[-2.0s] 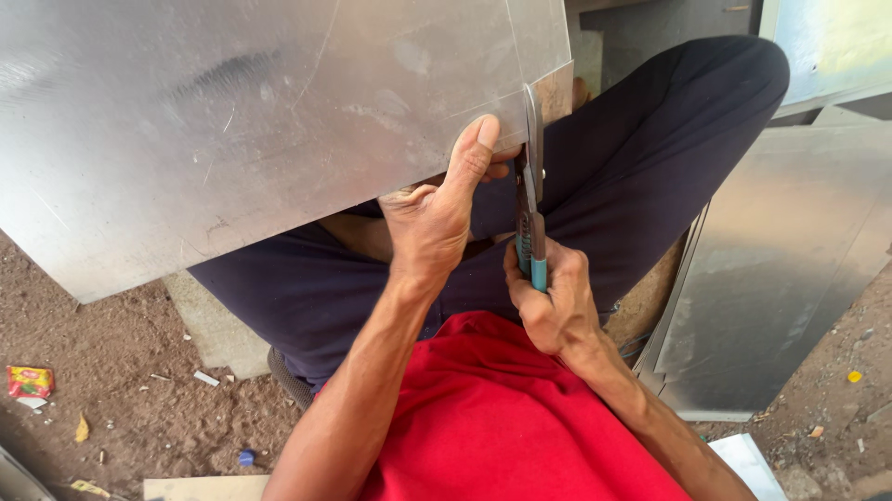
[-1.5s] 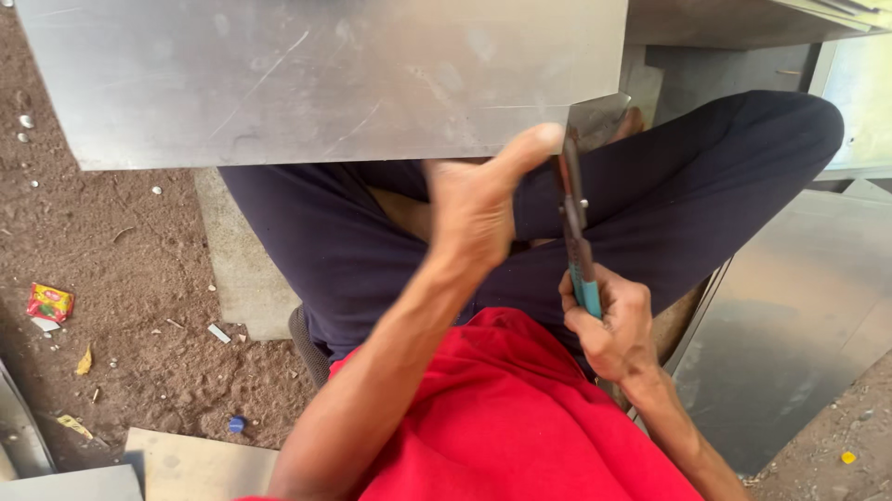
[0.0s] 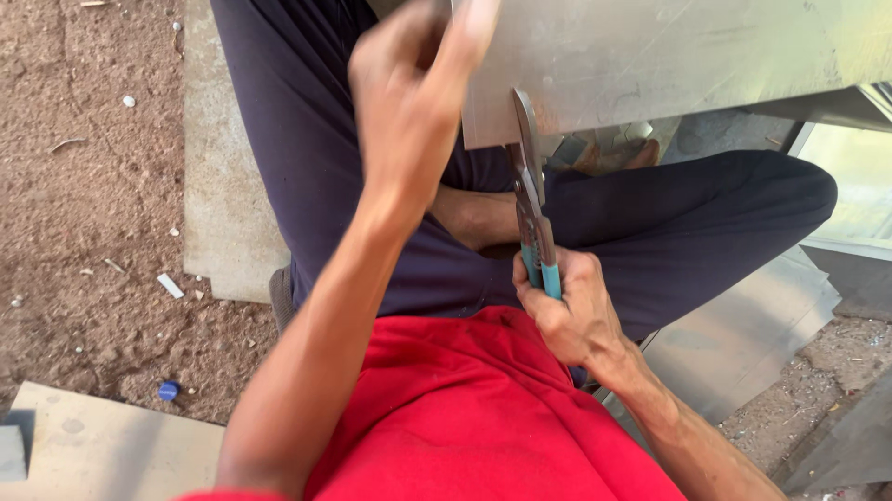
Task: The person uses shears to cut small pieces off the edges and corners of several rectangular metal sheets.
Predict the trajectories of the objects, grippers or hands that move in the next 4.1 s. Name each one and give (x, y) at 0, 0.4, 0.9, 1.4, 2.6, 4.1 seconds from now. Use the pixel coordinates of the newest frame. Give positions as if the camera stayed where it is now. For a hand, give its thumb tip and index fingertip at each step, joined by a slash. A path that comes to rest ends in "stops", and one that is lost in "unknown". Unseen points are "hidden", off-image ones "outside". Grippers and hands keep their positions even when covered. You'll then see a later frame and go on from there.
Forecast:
metal shears with teal handles: (532, 206) (559, 238) (635, 224) (629, 223) (538, 230) (606, 241)
rectangular metal sheet: (648, 49) (540, 35) (520, 15) (526, 17) (628, 40) (452, 23)
left hand: (485, 28)/(468, 77) (479, 56)/(470, 128) (668, 139)/(656, 129) (668, 142)/(658, 129) (463, 116)/(469, 106) (626, 143)/(622, 140)
right hand: (529, 288)/(527, 290) (576, 323)/(551, 301) (600, 306)/(584, 248) (601, 287)/(595, 277) (540, 329)/(512, 287) (582, 318)/(560, 265)

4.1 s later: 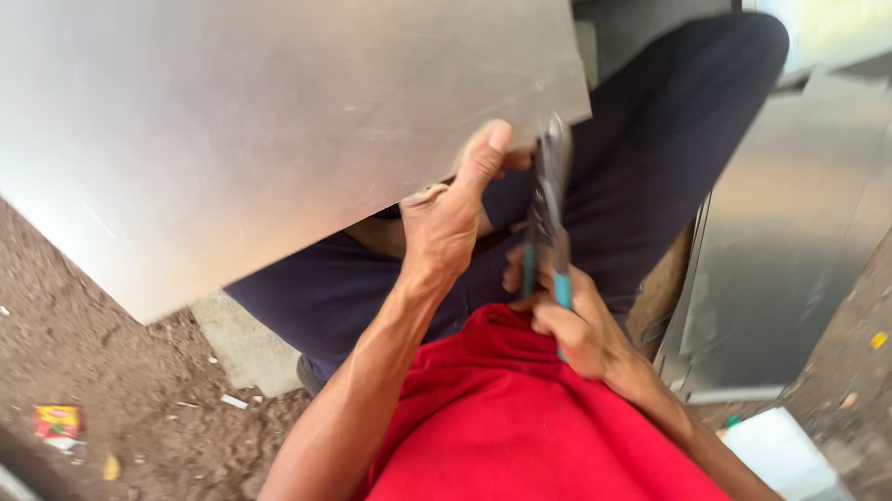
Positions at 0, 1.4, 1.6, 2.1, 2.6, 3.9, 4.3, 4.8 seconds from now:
metal shears with teal handles: (549, 220) (532, 232) (528, 234) (436, 235) (437, 231) (540, 202) (535, 216) (544, 227)
rectangular metal sheet: (272, 111) (254, 116) (323, 105) (489, 38) (475, 49) (286, 117) (256, 90) (308, 28)
left hand: (494, 134)/(503, 125) (321, 213)/(325, 174) (245, 230)/(246, 214) (327, 211)/(331, 194) (307, 207)/(314, 200) (510, 141)/(511, 126) (482, 151)/(464, 136) (363, 148)/(335, 118)
right hand: (547, 310)/(517, 260) (548, 298)/(545, 293) (537, 308)/(531, 306) (467, 333)/(436, 284) (465, 307)/(461, 308) (531, 289)/(517, 266) (568, 273)/(560, 268) (550, 316)/(536, 308)

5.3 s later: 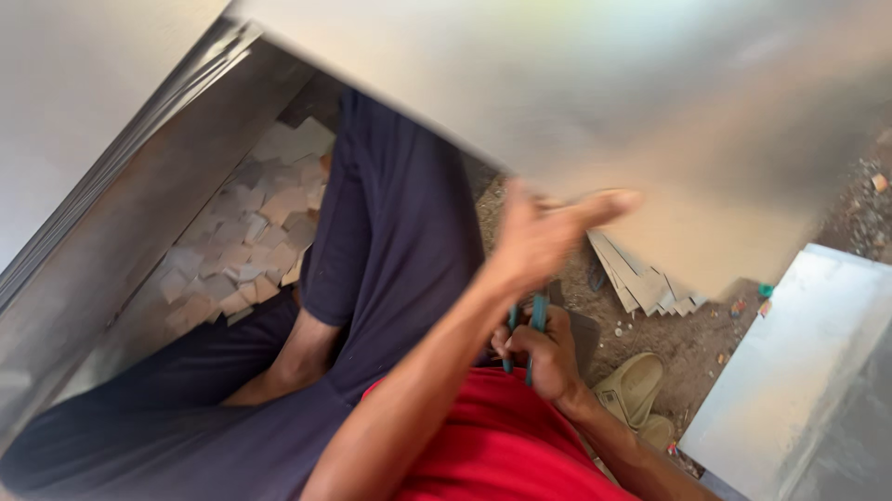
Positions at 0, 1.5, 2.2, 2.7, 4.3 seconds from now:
metal shears with teal handles: (527, 323) (342, 364) (333, 346) (391, 313) (417, 294)
rectangular metal sheet: (627, 97) (620, 186) stops
rectangular metal sheet: (77, 90) (228, 241) (255, 247) (206, 307) (158, 389)
left hand: (612, 202)/(610, 196) (190, 417)/(194, 400) (206, 405)/(213, 397) (191, 363)/(241, 361) outside/(103, 483)
right hand: (515, 337)/(503, 333) (406, 420)/(371, 395) (383, 397)/(380, 391) (442, 366)/(402, 345) (454, 342)/(454, 340)

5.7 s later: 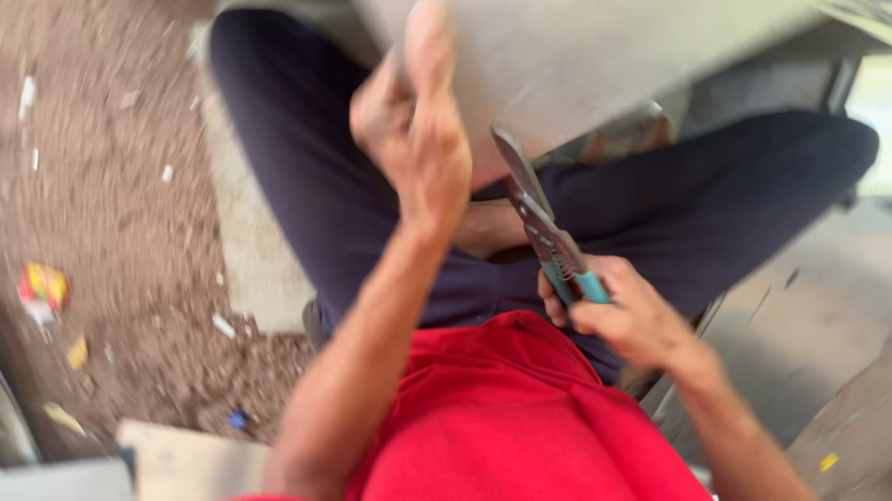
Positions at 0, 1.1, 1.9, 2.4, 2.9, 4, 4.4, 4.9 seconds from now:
metal shears with teal handles: (544, 225) (623, 194) (595, 212) (473, 199) (481, 186) (610, 194) (599, 192) (594, 190)
rectangular metal sheet: (571, 56) (430, 13) (498, 21) (501, 32) (479, 38) (402, 57) (400, 53) outside
left hand: (437, 33)/(445, 91) (612, 97)/(602, 90) (263, 143)/(261, 127) (377, 146)/(378, 128) (372, 137)/(376, 137) (594, 116)/(587, 101) (577, 111)/(568, 102) (571, 106)/(540, 70)
right hand: (570, 312)/(550, 296) (616, 269)/(616, 259) (587, 294)/(570, 284) (490, 298)/(462, 244) (495, 275)/(489, 273) (591, 281)/(571, 234) (596, 268)/(591, 260) (587, 263)/(581, 256)

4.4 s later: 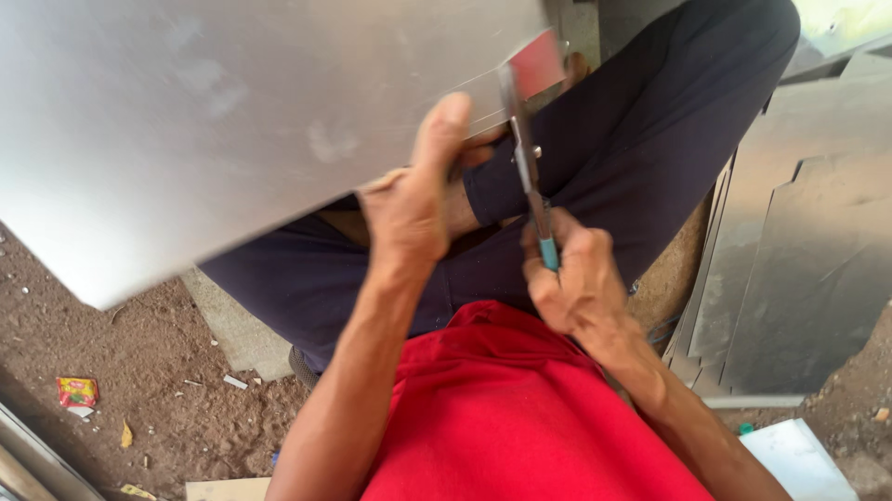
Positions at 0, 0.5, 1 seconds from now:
metal shears with teal handles: (530, 174) (526, 173) (444, 191)
rectangular metal sheet: (244, 104) outside outside
left hand: (452, 110)/(451, 98) (434, 110)/(401, 78) (206, 143)/(217, 130)
right hand: (543, 255)/(539, 246) (536, 250)/(532, 242) (476, 270)/(460, 258)

